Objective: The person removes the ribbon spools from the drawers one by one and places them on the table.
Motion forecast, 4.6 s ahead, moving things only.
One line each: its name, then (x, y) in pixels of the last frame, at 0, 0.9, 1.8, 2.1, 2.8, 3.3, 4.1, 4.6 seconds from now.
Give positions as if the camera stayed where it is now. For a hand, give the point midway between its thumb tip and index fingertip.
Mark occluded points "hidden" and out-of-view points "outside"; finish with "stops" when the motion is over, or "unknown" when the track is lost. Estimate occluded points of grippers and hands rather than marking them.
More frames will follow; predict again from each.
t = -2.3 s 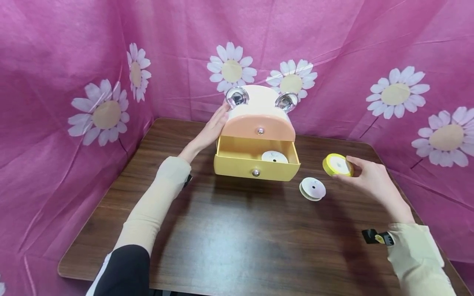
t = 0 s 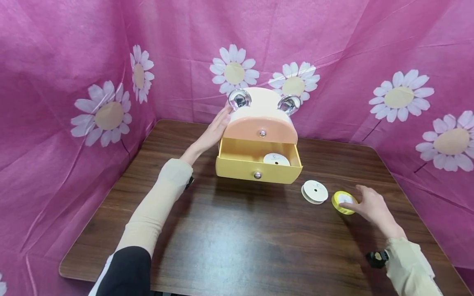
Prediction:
white spool of beige ribbon: (276, 161) (276, 161) (274, 161) (273, 160) (265, 156) (265, 156) (265, 157) (269, 155)
right hand: (356, 198) (288, 155) (293, 160) (292, 159) (273, 162) (271, 161) (274, 162) (281, 160)

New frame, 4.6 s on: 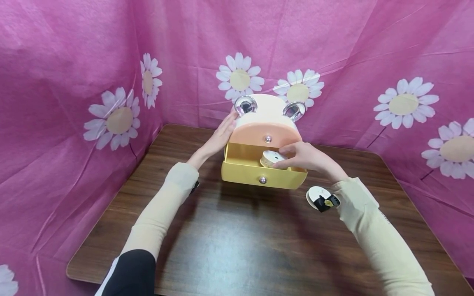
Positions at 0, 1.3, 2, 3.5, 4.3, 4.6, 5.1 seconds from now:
white spool of beige ribbon: (274, 160) (286, 161) (318, 157) (388, 219) (385, 223) stops
right hand: (287, 165) (299, 165) (325, 159) (401, 220) (398, 225) (399, 226) (395, 214)

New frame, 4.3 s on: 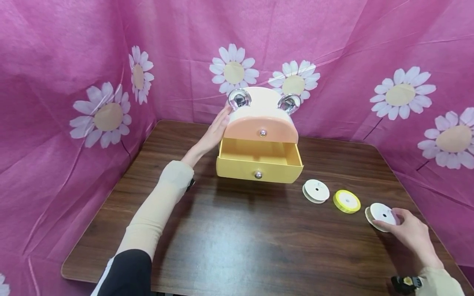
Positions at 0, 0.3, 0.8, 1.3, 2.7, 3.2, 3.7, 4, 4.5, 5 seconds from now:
yellow drawer: (258, 170) (258, 170) (258, 170) (258, 170) (258, 170) (258, 170) (258, 170) (259, 170) (259, 165) (258, 159)
right hand: (394, 218) (394, 218) (391, 207) (353, 190) (280, 182) (269, 180) (264, 179) (264, 178) (264, 172) (264, 164)

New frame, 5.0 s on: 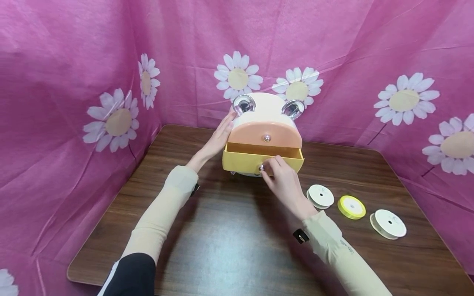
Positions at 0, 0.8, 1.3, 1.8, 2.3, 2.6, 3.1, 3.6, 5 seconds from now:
yellow drawer: (262, 164) (262, 156) stops
right hand: (268, 169) (267, 159) (268, 158) (268, 158) (269, 163) (269, 173) (264, 177) (263, 174) (264, 171)

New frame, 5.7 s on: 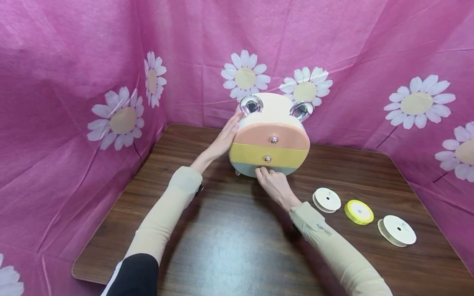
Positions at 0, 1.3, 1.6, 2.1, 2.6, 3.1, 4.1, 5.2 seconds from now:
gray-green drawer: (264, 172) (264, 176) (264, 174) (264, 172) (265, 172) (264, 173) (264, 189) (263, 200)
white ribbon spool with large holes: hidden hidden hidden hidden hidden hidden (263, 178) (263, 188)
left hand: (245, 117) (245, 117) (245, 117) (245, 116) (250, 124) (250, 126) (246, 119) (245, 118)
right hand: (268, 174) (270, 179) (270, 176) (270, 172) (270, 173) (269, 175) (270, 193) (272, 206)

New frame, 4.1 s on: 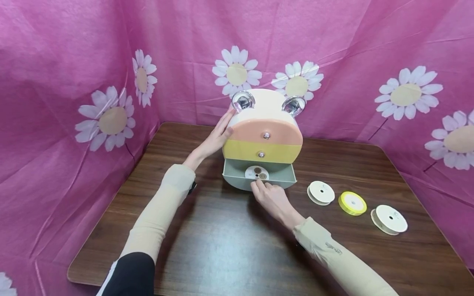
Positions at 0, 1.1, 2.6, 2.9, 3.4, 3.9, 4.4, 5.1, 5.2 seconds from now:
gray-green drawer: (258, 185) (258, 196) stops
white ribbon spool with large holes: (257, 174) (257, 184) (256, 184) (256, 184) (256, 183) (256, 183) (258, 180) (264, 177) (265, 177)
right hand: (264, 189) (267, 202) (267, 181) (266, 182) (262, 182) (262, 183) (265, 180) (271, 179) (272, 179)

